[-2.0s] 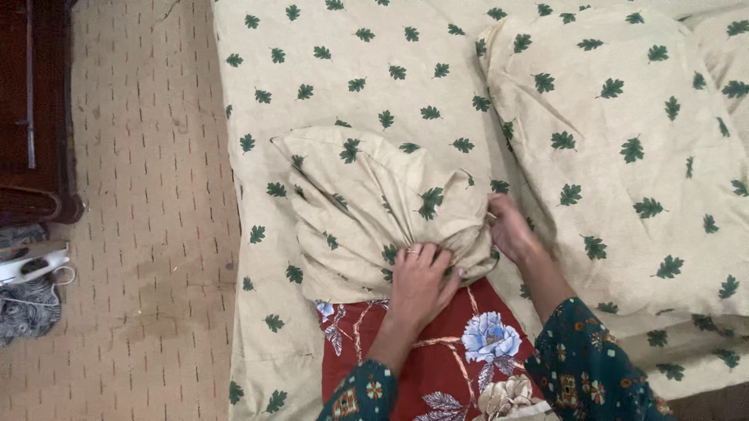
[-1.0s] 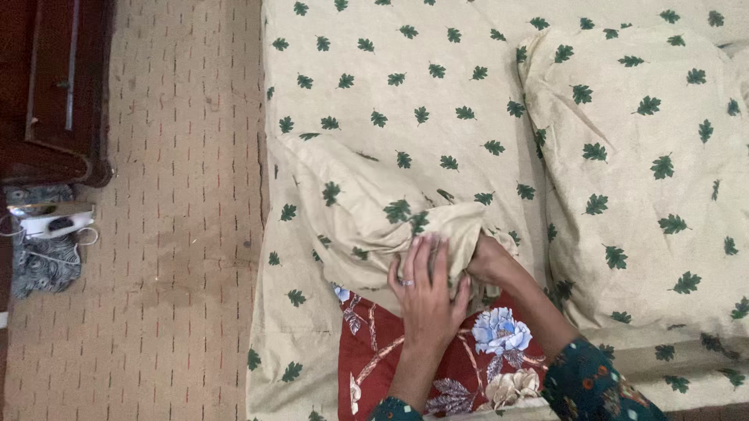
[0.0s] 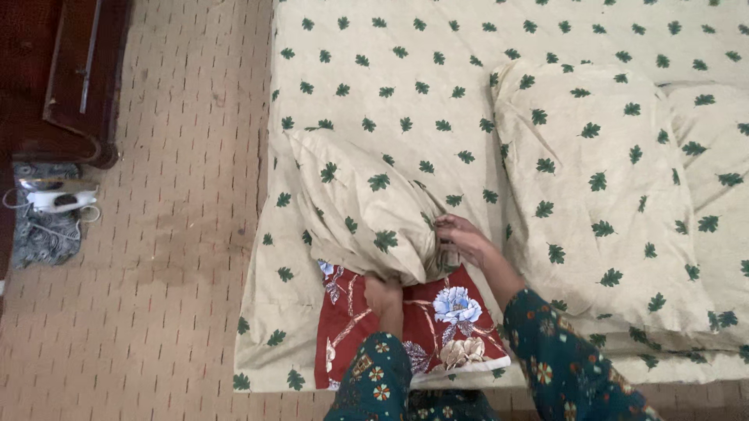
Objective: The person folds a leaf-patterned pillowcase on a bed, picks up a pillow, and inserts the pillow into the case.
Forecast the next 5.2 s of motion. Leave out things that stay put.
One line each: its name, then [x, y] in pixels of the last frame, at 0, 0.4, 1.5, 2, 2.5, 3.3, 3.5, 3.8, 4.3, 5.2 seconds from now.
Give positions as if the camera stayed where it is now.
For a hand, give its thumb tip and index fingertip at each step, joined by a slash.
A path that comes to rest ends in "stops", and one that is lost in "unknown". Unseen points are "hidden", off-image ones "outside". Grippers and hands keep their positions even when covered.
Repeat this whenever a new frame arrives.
beige leaf-patterned pillowcase: [370, 210] [370, 208] [385, 211] [389, 230] [411, 234] [400, 200] [404, 205] [405, 199] [408, 184] [395, 168]
red floral pillow: [415, 316] [418, 315] [420, 313] [415, 340] [424, 346] [400, 332] [400, 332] [407, 334] [404, 312] [401, 302]
left hand: [395, 270]/[380, 273] [386, 256]/[380, 252] [338, 201]/[338, 209] [310, 190]/[304, 183] [326, 237]/[333, 244] [371, 278]/[351, 251] [344, 288]/[341, 275] [339, 313]/[332, 301] [489, 327]/[478, 279] [492, 290]/[465, 258]
right hand: [437, 233]/[434, 223] [439, 238]/[432, 226] [406, 176]/[401, 174] [398, 193]/[398, 198] [503, 199]/[491, 204] [423, 264]/[440, 238] [429, 266]/[439, 244] [458, 275]/[470, 254] [477, 247]/[486, 242] [467, 246]/[462, 240]

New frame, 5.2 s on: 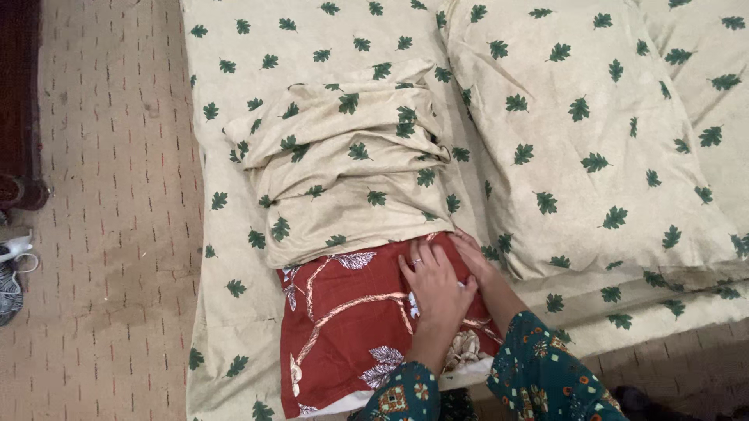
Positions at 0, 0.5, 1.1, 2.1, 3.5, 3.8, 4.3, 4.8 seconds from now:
beige leaf-patterned pillowcase: [349, 166] [354, 163] [351, 165] [377, 186] [385, 175] [384, 163] [383, 175] [368, 114]
red floral pillow: [374, 313] [371, 312] [368, 309] [386, 322] [400, 312] [406, 301] [404, 306] [391, 244]
left hand: [471, 280]/[435, 250] [437, 253]/[413, 233] [421, 242]/[400, 223] [337, 264]/[304, 250] [298, 244]/[300, 246] [302, 189]/[299, 201] [305, 141]/[284, 159] [298, 80]/[282, 82]
right hand: [445, 234]/[438, 228] [453, 205]/[449, 194] [448, 256]/[442, 237] [465, 322]/[478, 288] [517, 287]/[509, 239] [488, 160]/[488, 166] [431, 121]/[462, 114] [421, 55]/[437, 45]

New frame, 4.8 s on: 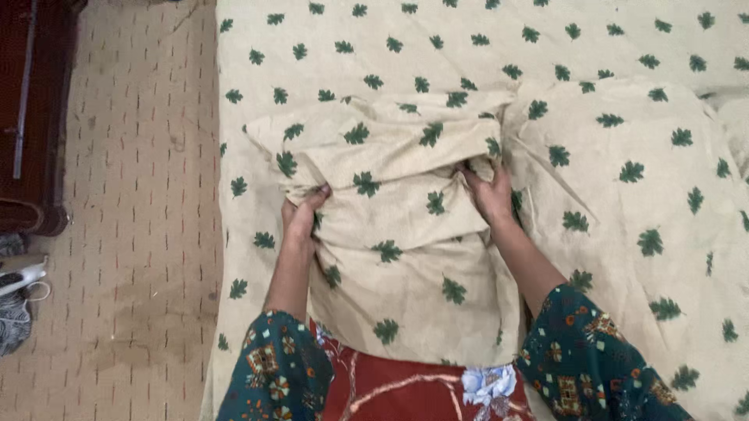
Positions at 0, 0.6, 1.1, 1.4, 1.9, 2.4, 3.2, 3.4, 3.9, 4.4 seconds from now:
beige leaf-patterned pillowcase: [400, 225] [385, 180] [384, 166] [398, 167] [399, 181] [400, 191] [382, 217] [386, 221] [391, 235] [376, 206]
red floral pillow: [415, 388] [399, 334] [394, 324] [421, 338] [426, 343] [439, 334] [471, 309] [472, 315] [458, 353] [431, 348]
left hand: [328, 191]/[311, 181] [322, 184]/[283, 181] [301, 258]/[314, 243] [321, 270]/[326, 256] [332, 284]/[328, 270] [337, 297]/[327, 287] [381, 407]/[379, 407] [385, 409]/[376, 404] [377, 411]/[372, 391] [504, 361]/[495, 305]
right hand: [464, 167]/[482, 152] [435, 158]/[462, 135] [416, 227]/[424, 201] [347, 353]/[348, 314] [361, 310]/[362, 284] [391, 289]/[395, 277] [397, 257]/[398, 244] [384, 273]/[382, 259] [494, 342]/[484, 326] [499, 256]/[494, 237]

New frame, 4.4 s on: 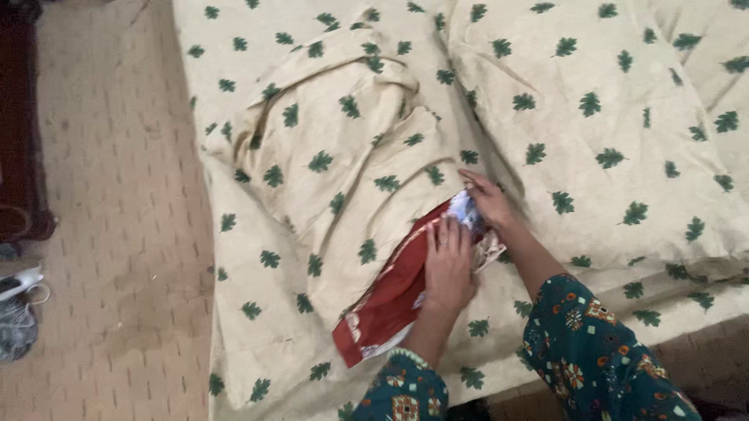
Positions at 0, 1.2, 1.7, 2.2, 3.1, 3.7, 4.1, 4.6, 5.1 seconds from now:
beige leaf-patterned pillowcase: [345, 158] [345, 164] [344, 171] [347, 169] [356, 164] [367, 169] [368, 186] [369, 197] [367, 194]
red floral pillow: [410, 275] [382, 298] [378, 310] [373, 314] [388, 303] [403, 281] [452, 254] [419, 316] [383, 337]
left hand: [480, 276]/[464, 223] [421, 261]/[405, 254] [421, 253]/[411, 251] [430, 253]/[415, 241] [319, 304]/[316, 283] [347, 338]/[346, 329] [380, 373]/[367, 357] [371, 349]/[338, 323] [453, 260]/[464, 226]
right hand: [468, 190]/[462, 172] [483, 263]/[466, 232] [470, 250]/[481, 265] [450, 242]/[459, 231] [393, 304]/[399, 304] [398, 281]/[385, 279] [402, 271]/[387, 272] [405, 323]/[415, 313] [457, 266]/[449, 263]

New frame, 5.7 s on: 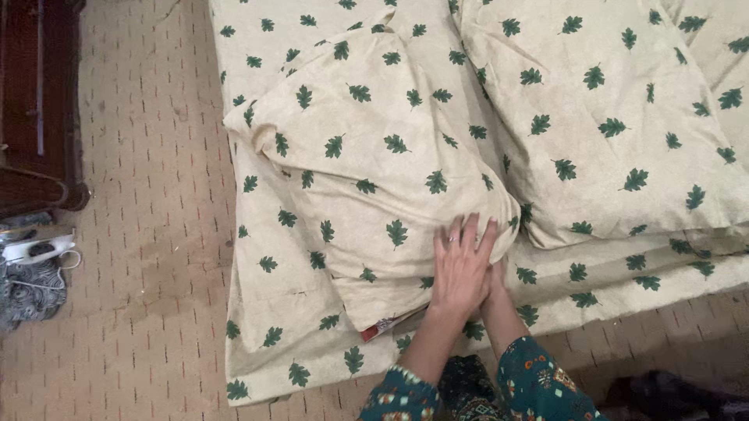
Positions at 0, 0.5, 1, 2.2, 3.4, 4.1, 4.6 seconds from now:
beige leaf-patterned pillowcase: [372, 175] [359, 175] [350, 162] [380, 198] [380, 205] [390, 234] [380, 235]
left hand: [492, 264]/[492, 217] [513, 249]/[522, 243] [350, 263]/[317, 261] [309, 324]/[317, 328] [368, 324]/[354, 326] [351, 330]/[331, 311] [310, 281]/[314, 281]
right hand: [497, 241]/[477, 232] [536, 238]/[499, 233] [476, 208]/[482, 200] [500, 225]/[501, 229] [498, 285]/[510, 268] [508, 298]/[511, 274] [475, 223]/[482, 227]

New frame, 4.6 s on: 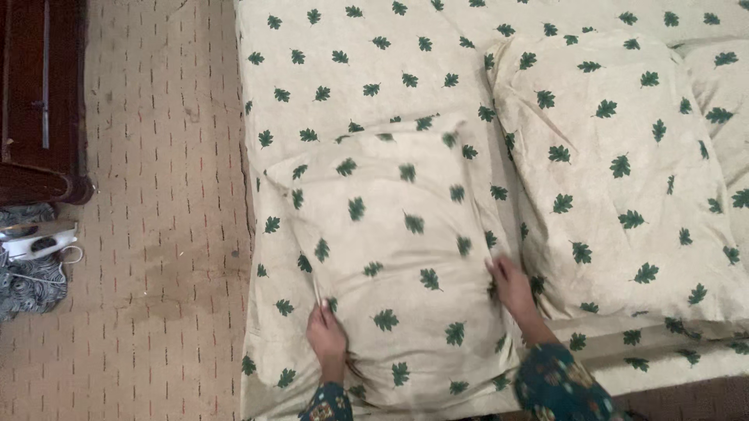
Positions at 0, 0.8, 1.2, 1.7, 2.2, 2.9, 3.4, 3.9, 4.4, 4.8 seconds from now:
beige leaf-patterned pillowcase: [396, 263] [395, 275] [396, 267] [392, 240] [396, 260] [400, 272] [399, 268] [389, 270] [395, 253] [394, 253]
left hand: [324, 302]/[326, 301] [322, 284]/[319, 281] [308, 253]/[298, 247] [438, 255]/[447, 218] [307, 256]/[307, 257] [317, 322]/[330, 315] [320, 346]/[322, 340] [326, 348]/[328, 330] [321, 347]/[325, 341] [320, 318]/[334, 333]
right hand: [490, 264]/[495, 268] [472, 241]/[477, 245] [482, 204]/[475, 209] [475, 131]/[474, 140] [477, 197]/[479, 205] [490, 277]/[489, 270] [499, 292]/[496, 292] [482, 314]/[483, 296] [502, 306]/[498, 303] [501, 288]/[495, 307]

